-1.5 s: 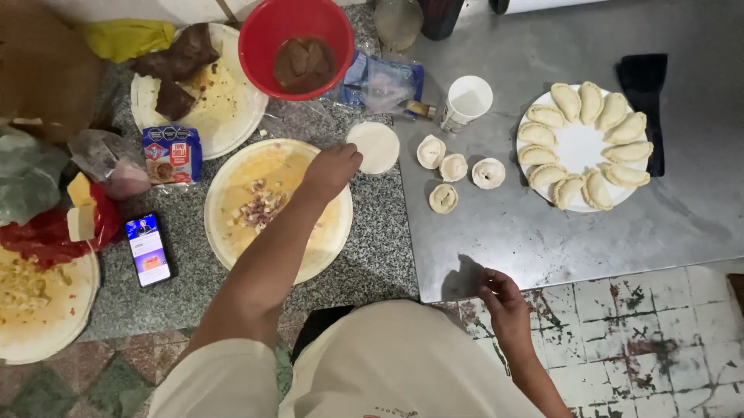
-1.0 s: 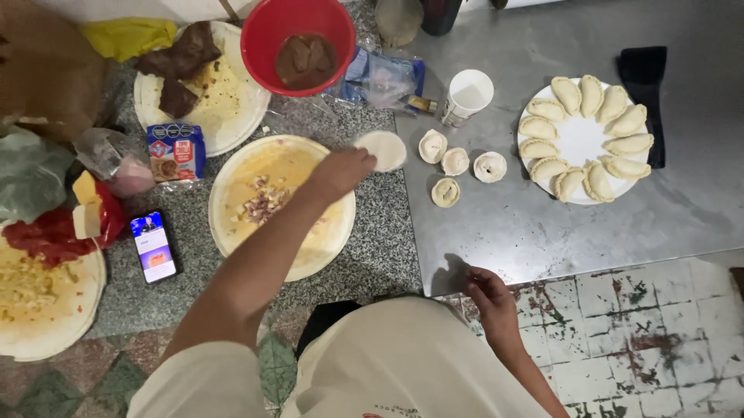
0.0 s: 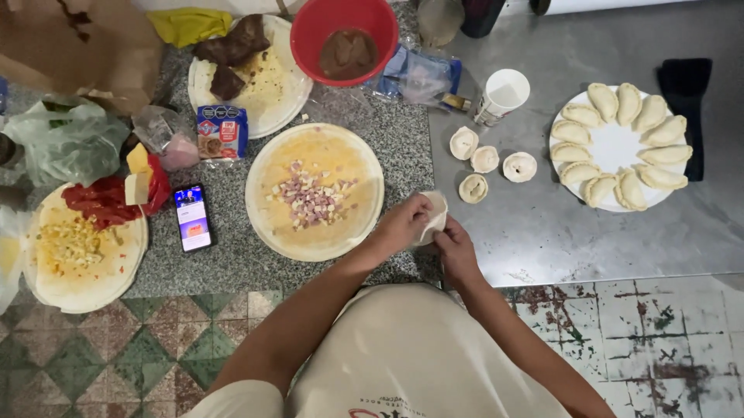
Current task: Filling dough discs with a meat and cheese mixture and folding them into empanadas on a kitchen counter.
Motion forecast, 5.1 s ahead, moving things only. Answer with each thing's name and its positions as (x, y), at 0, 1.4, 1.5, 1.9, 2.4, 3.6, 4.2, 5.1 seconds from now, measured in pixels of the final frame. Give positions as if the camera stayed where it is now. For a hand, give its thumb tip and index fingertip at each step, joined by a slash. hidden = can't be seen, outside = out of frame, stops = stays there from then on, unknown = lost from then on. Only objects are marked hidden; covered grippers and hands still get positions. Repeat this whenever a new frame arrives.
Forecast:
stack of white dough discs: (434, 216) (386, 191) (379, 194) (406, 203) stops
dough disc for ham and cheese empanada: hidden (387, 172) (392, 170) (385, 169) (358, 120) (450, 190) (557, 208) (331, 224)
clear plastic separator sheet: hidden hidden hidden hidden hidden (435, 169) (404, 104) (375, 110)
left hand: (426, 216)/(431, 206) (379, 166)/(383, 160) (384, 164)/(384, 161) (376, 154)/(377, 153) (348, 112)/(348, 110) (422, 201)/(424, 204) (377, 130)/(384, 108) (314, 200)/(341, 202)
right hand: (432, 235)/(430, 217) (409, 223)/(405, 201) (383, 225)/(373, 196) (400, 254)/(394, 220) (402, 254)/(396, 222) (465, 187)/(462, 180) (582, 212)/(577, 200) (342, 218)/(339, 197)

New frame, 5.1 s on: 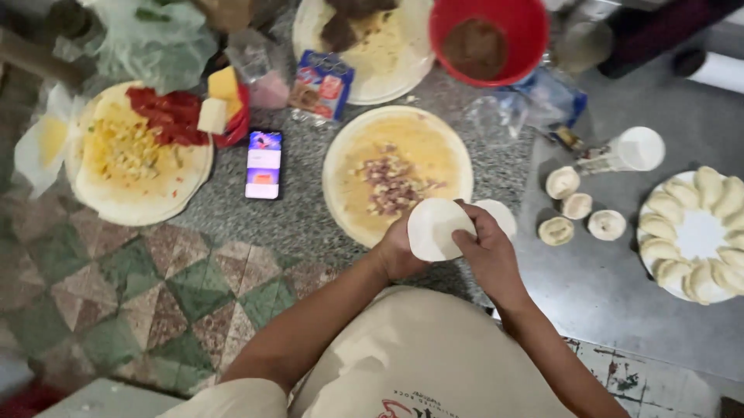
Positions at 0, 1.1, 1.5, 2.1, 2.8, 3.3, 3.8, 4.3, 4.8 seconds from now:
dough disc for ham and cheese empanada: (439, 229) (287, 207) (293, 202) (311, 196) (356, 182) (359, 187) (358, 185) (338, 189) (340, 192)
left hand: (430, 199)/(451, 208) (260, 190)/(288, 191) (268, 185)/(293, 184) (289, 178)/(312, 179) (336, 162)/(363, 165) (345, 159)/(369, 165) (340, 160)/(366, 163) (320, 168)/(349, 171) (321, 173)/(346, 176)
right hand: (459, 229)/(459, 205) (371, 153)/(374, 128) (390, 168)/(383, 159) (393, 183)/(391, 174) (354, 189)/(342, 163) (354, 188)/(346, 163) (381, 180)/(366, 166) (426, 206)/(431, 174) (423, 202)/(422, 184)

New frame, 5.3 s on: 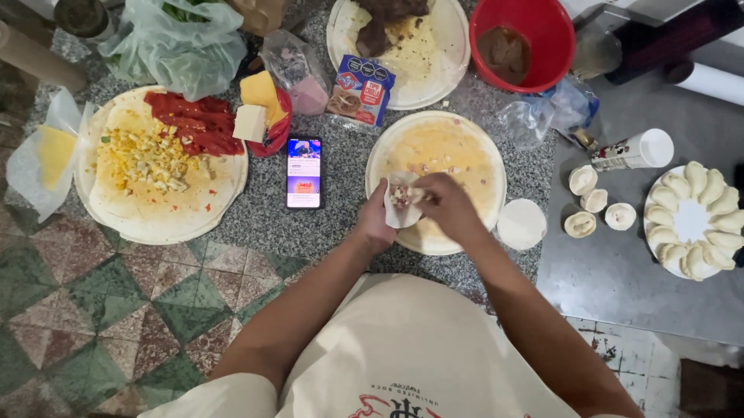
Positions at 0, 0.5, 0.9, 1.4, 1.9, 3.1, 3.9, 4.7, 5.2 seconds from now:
dough disc for ham and cheese empanada: (402, 201) (399, 197) (407, 196) (388, 195) (374, 196) (404, 197) (423, 193) (440, 189) (450, 189)
left hand: (389, 181)/(408, 186) (387, 177)/(405, 181) (389, 174)/(411, 180) (367, 174)/(392, 173) (351, 177)/(377, 175) (385, 176)/(413, 178) (418, 169)/(416, 169) (432, 182)/(438, 170) (446, 196)/(449, 173)
right hand: (418, 205)/(414, 184) (410, 201)/(402, 184) (437, 192)/(423, 176) (469, 192)/(465, 181) (425, 217)/(426, 208) (439, 189)/(430, 195) (443, 190)/(442, 193) (434, 192)/(448, 190) (440, 190)/(446, 185)

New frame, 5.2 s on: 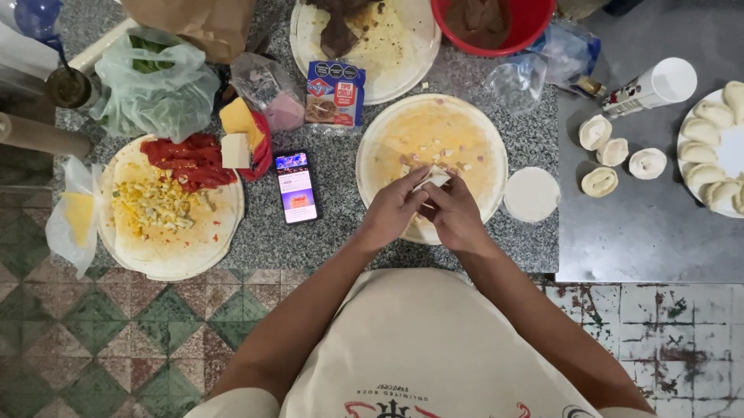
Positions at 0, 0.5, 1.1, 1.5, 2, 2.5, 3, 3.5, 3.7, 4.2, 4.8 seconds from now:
dough disc for ham and cheese empanada: (434, 180) (423, 196) (421, 203) (426, 204) (432, 203) (439, 197) (437, 198) (434, 199) (435, 198) (441, 190) (447, 204)
left hand: (427, 191)/(427, 165) (411, 190)/(424, 175) (412, 197)/(425, 185) (423, 200)/(428, 187) (435, 204)/(437, 179) (431, 195)/(430, 176) (433, 188)/(440, 175) (437, 192)/(438, 183) (440, 191)/(439, 186) (440, 185)/(438, 183) (444, 181)/(452, 177)
right hand: (425, 183)/(433, 175) (444, 191)/(446, 194) (442, 199)/(440, 192) (443, 199)/(439, 196) (449, 196)/(445, 191) (458, 188)/(448, 187) (456, 192)/(451, 176) (447, 191)/(440, 192) (448, 190)/(450, 167) (447, 187)/(453, 169) (455, 184)/(451, 177)

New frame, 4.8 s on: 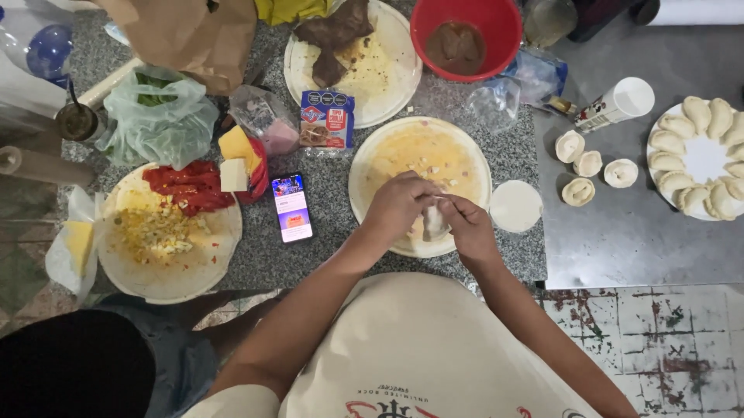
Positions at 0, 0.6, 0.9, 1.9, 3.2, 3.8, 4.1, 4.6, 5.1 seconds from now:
dough disc for ham and cheese empanada: (434, 217) (452, 199) (444, 206) (421, 220) (437, 225) (483, 216) (510, 215) (553, 223) (623, 215)
left hand: (430, 195)/(437, 191) (442, 206)/(440, 178) (432, 221)/(438, 201) (422, 210)/(424, 200) (433, 212)/(430, 211) (470, 210)/(469, 203) (493, 200)/(496, 189) (534, 220)/(537, 211) (507, 229)/(518, 217)
right hand: (440, 198)/(436, 191) (469, 188)/(458, 185) (458, 192)/(452, 189) (435, 216)/(434, 207) (446, 215)/(443, 214) (495, 214)/(488, 204) (519, 215)/(518, 209) (554, 225)/(548, 216) (633, 218)/(644, 209)

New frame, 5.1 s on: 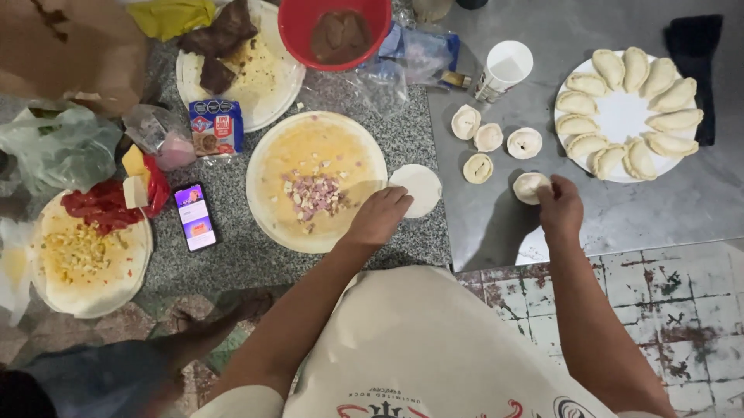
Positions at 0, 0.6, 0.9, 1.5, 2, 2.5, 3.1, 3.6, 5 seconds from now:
stack of white dough discs: (416, 189) (416, 189) (426, 196) (426, 202) (438, 213) (431, 216) stops
white dough disc: hidden hidden hidden hidden (412, 199) (349, 178) (420, 207) (424, 185) (427, 198)
left hand: (401, 214)/(410, 201) (400, 214)/(394, 214) (424, 215)/(423, 215) (429, 215)/(432, 216) (392, 190)/(394, 188) (340, 161)/(342, 162) (399, 186)/(386, 158) (423, 187)/(423, 183) (432, 189)/(434, 190)
right hand: (543, 189)/(555, 178) (507, 229)/(510, 215) (452, 240)/(454, 223) (435, 219)/(430, 215) (447, 218)/(448, 212) (444, 213)/(461, 192) (432, 203)/(432, 189) (445, 189)/(450, 173) (443, 201)/(431, 177)

